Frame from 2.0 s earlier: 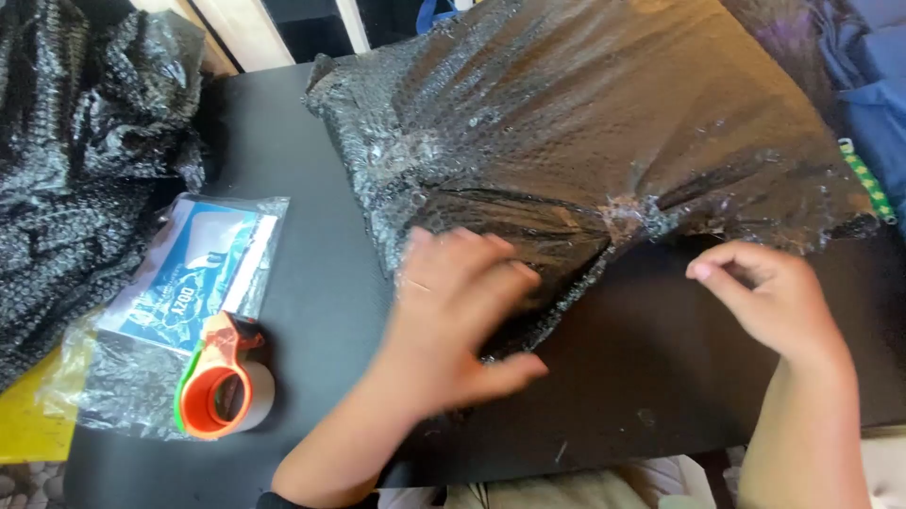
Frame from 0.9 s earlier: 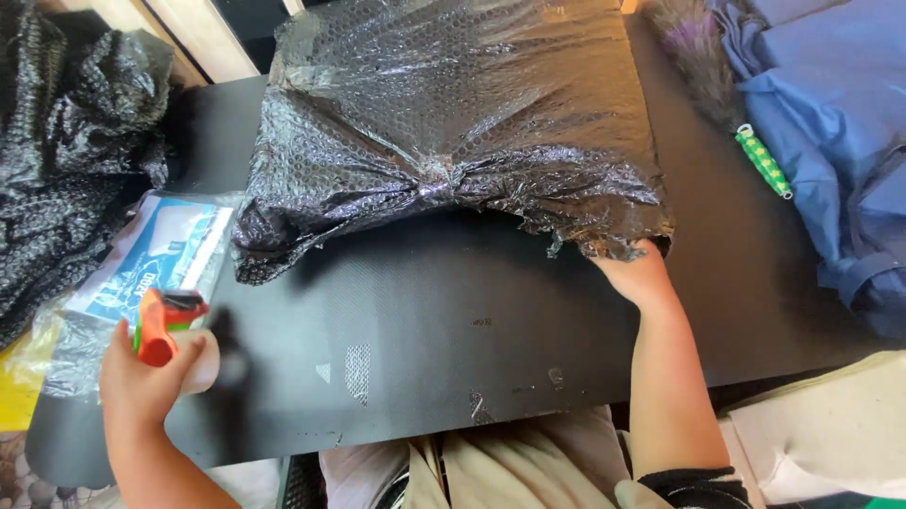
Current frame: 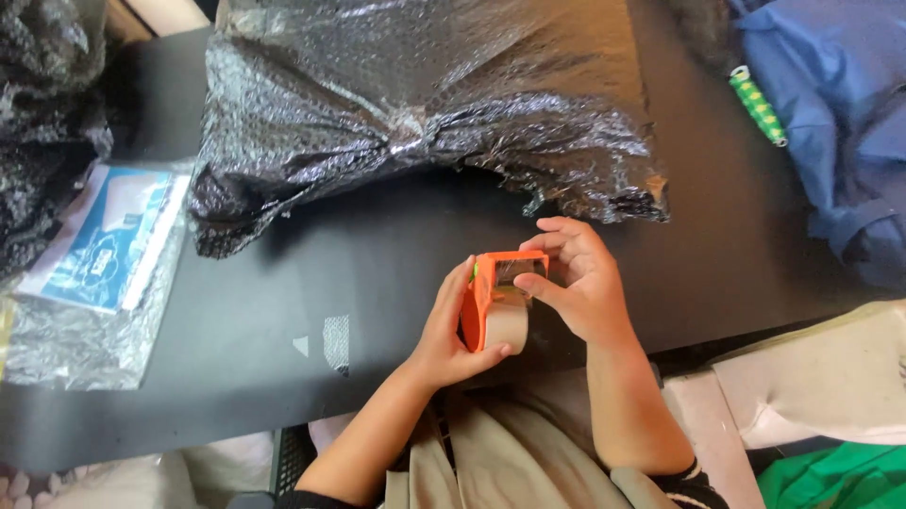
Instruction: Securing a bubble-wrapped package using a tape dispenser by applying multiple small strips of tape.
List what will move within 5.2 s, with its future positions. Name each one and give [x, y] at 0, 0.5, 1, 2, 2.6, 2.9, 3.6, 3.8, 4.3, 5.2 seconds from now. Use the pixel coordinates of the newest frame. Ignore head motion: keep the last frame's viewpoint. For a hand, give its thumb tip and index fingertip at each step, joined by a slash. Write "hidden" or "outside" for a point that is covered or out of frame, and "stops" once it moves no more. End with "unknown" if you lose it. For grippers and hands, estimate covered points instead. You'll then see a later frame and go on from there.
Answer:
orange and green tape dispenser: [500, 298] [499, 291] [509, 282] [517, 307] [524, 314] [528, 316] [532, 327] [538, 326] stops
clear tape strip: hidden hidden hidden [603, 291] [581, 268] [572, 273] [587, 284] [640, 319] [708, 360] [709, 349]
left hand: [512, 347]/[472, 254] [519, 361]/[475, 273] [517, 346]/[499, 340] [514, 370]/[479, 360] [503, 361]/[472, 361] [502, 366]/[472, 364] [504, 382]/[486, 374] stops
right hand: [515, 286]/[540, 223] [530, 262]/[538, 265] [542, 268]/[553, 276] [625, 284]/[644, 291] [591, 241]/[621, 253] [571, 251]/[597, 262] [592, 284]/[603, 284] [663, 311]/[662, 311] [716, 350]/[716, 352] [734, 322]/[755, 320]

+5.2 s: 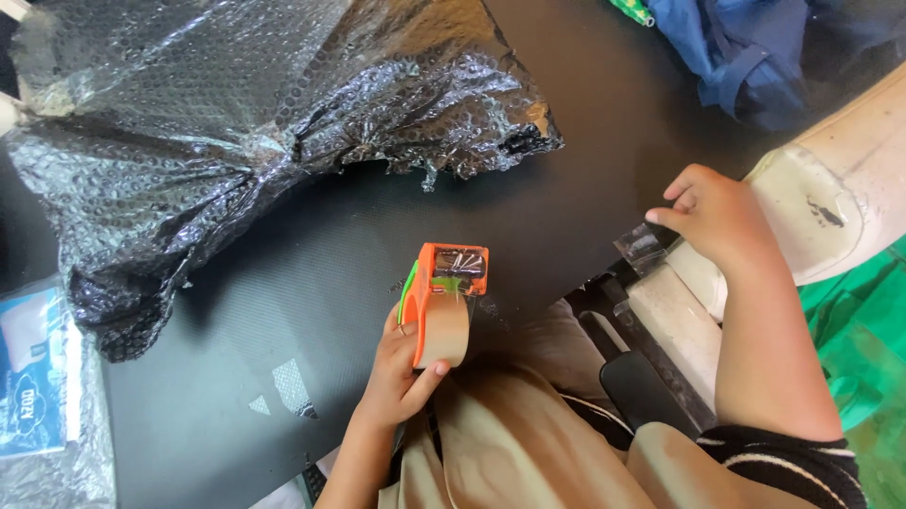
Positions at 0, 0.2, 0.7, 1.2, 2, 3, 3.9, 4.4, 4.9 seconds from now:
orange and green tape dispenser: [443, 304] [436, 305] [426, 315] [433, 303] [435, 311] [444, 325] [437, 330] stops
clear tape strip: hidden hidden hidden hidden [478, 250] [474, 245] [603, 288] [595, 279] [576, 280]
left hand: [443, 358]/[433, 363] [445, 364]/[439, 365] [455, 368]/[443, 365] [452, 358]/[436, 353] [450, 375]/[418, 376] [455, 384]/[425, 376] [445, 381]/[422, 386] [448, 379]/[422, 384] [462, 380]/[442, 361]
right hand: [651, 214]/[670, 204] [585, 213]/[604, 197] [447, 284]/[460, 284] [452, 334]/[483, 314] [489, 234]/[520, 227] [471, 238]/[491, 241] [602, 277]/[608, 274] [591, 274]/[600, 260] [465, 307]/[470, 275]

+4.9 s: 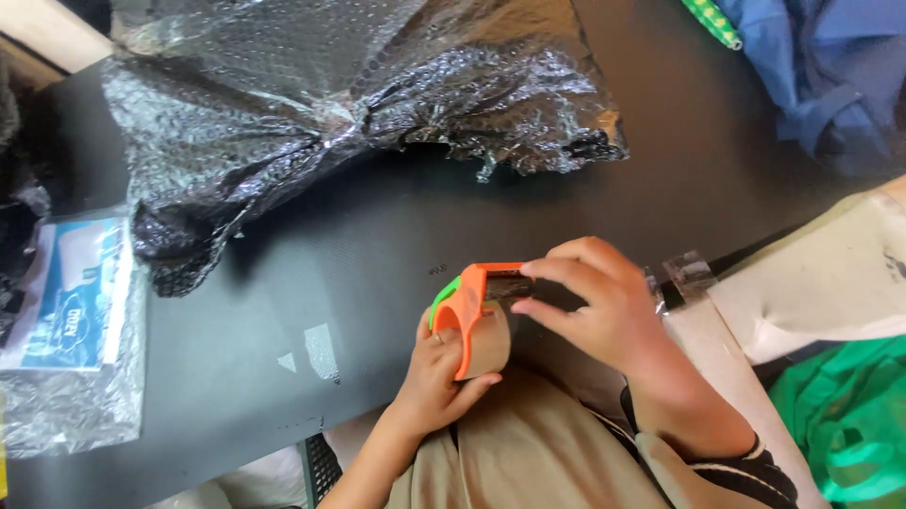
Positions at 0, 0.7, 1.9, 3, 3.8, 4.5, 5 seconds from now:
clear tape strip: hidden hidden [546, 244] [575, 277] [592, 296] hidden hidden
left hand: [498, 373]/[479, 351] [506, 370]/[468, 366] [486, 374]/[448, 365] [471, 381]/[461, 375] [477, 380]/[468, 372] [496, 382]/[467, 377] [506, 383]/[464, 377]
right hand: [516, 300]/[528, 269] [520, 304]/[524, 295] [555, 220]/[585, 223] [584, 271]/[590, 260] [600, 301]/[614, 296] [502, 297]/[509, 283] [514, 307]/[522, 302]

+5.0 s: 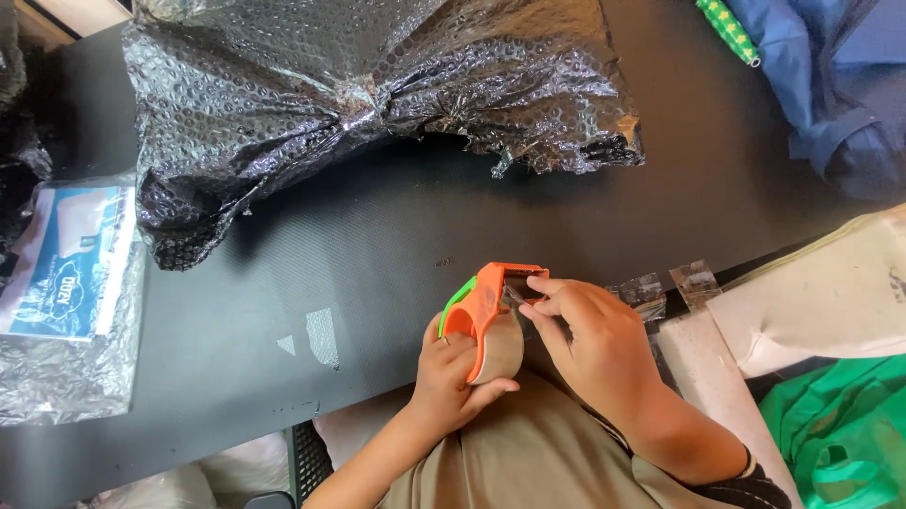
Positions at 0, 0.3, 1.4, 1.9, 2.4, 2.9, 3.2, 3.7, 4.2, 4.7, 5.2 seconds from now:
orange and green tape dispenser: [488, 320] [485, 318] [489, 318] [496, 315] [500, 327] [488, 334] [468, 324] [471, 321] [472, 319] [476, 328] [476, 320]
clear tape strip: hidden hidden [539, 252] [538, 263] [561, 264] [554, 273] [564, 313] [549, 329] stops
left hand: [515, 382]/[472, 374] [518, 395]/[483, 368] [490, 374]/[451, 367] [499, 376]/[453, 367] [505, 383]/[463, 373] [485, 389]/[451, 379] [460, 380]/[452, 372] [462, 376]/[453, 372] [482, 377]/[450, 379] [505, 386]/[455, 386] [501, 381]/[449, 380]
right hand: [530, 306]/[539, 302] [510, 343]/[550, 338] [539, 232]/[562, 237] [526, 254]/[552, 258] [548, 245]/[591, 247] [548, 259]/[581, 266] [569, 303]/[578, 297] [550, 322]/[563, 316] [545, 289]/[557, 263] [515, 302]/[523, 306] [516, 352]/[545, 335]

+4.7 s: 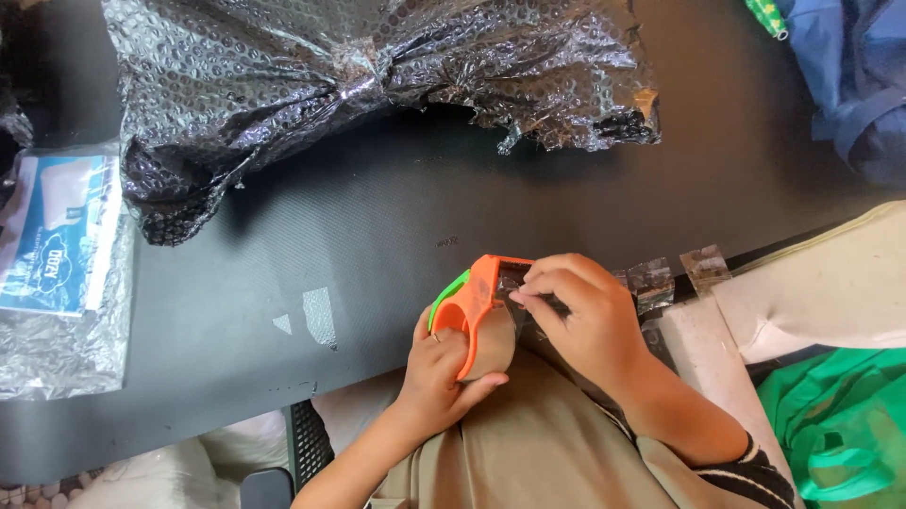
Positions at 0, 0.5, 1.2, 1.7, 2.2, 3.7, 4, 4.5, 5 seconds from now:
black bubble-wrapped package: [372, 42] [372, 42] [372, 42] [372, 42] [372, 42] [372, 42] [372, 42] [372, 42] outside
orange and green tape dispenser: [477, 315] [476, 306] [470, 308] [465, 305] [467, 307] [316, 295] [106, 331] [81, 354] [81, 354]
clear tape strip: hidden hidden [572, 281] [535, 244] [521, 255] [509, 328] stops
left hand: [505, 374]/[454, 373] [501, 369]/[447, 366] [478, 383]/[430, 356] [458, 352]/[417, 349] [455, 361]/[420, 358] [315, 353]/[303, 346] [136, 336]/[128, 389] [124, 232]/[56, 228] [250, 209]/[213, 180]
right hand: [518, 289]/[527, 294] [518, 341]/[549, 325] [594, 267]/[625, 283] [538, 223]/[572, 224] [509, 241]/[538, 240] [516, 284]/[546, 263] [556, 251]/[569, 231] [451, 174]/[424, 140] [454, 149]/[417, 107]

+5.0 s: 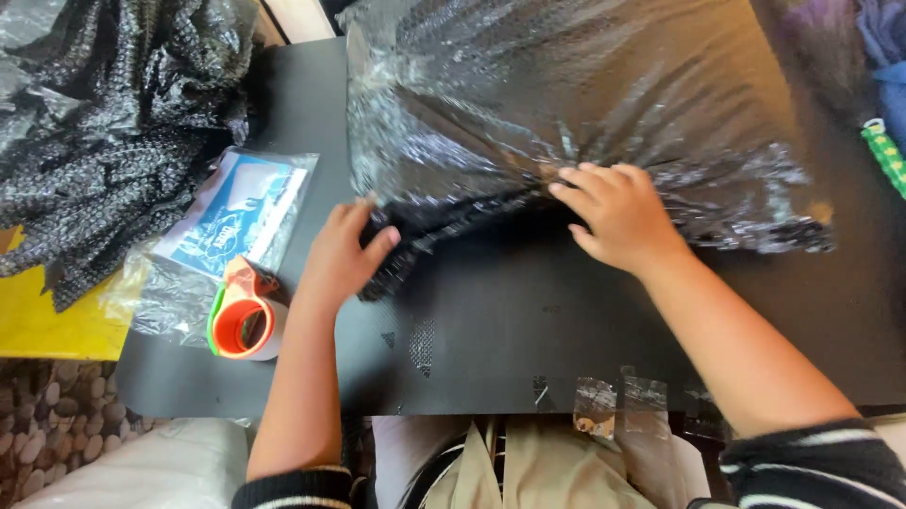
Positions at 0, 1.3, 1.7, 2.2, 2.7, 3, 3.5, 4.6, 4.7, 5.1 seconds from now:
left hand: [398, 236]/[375, 206] [445, 303]/[447, 269] [423, 281]/[444, 269] [416, 275]/[426, 261] [443, 254]/[442, 262] [422, 247]/[432, 242] [430, 242]/[413, 239] [411, 236]/[417, 226] stops
right hand: [575, 230]/[557, 189] [454, 328]/[455, 312] [485, 280]/[481, 281] [462, 232]/[463, 238] [455, 240]/[464, 224] [458, 230]/[465, 227] [449, 248]/[454, 227] [452, 253]/[458, 232] [455, 251]/[458, 227] [446, 197]/[433, 185]

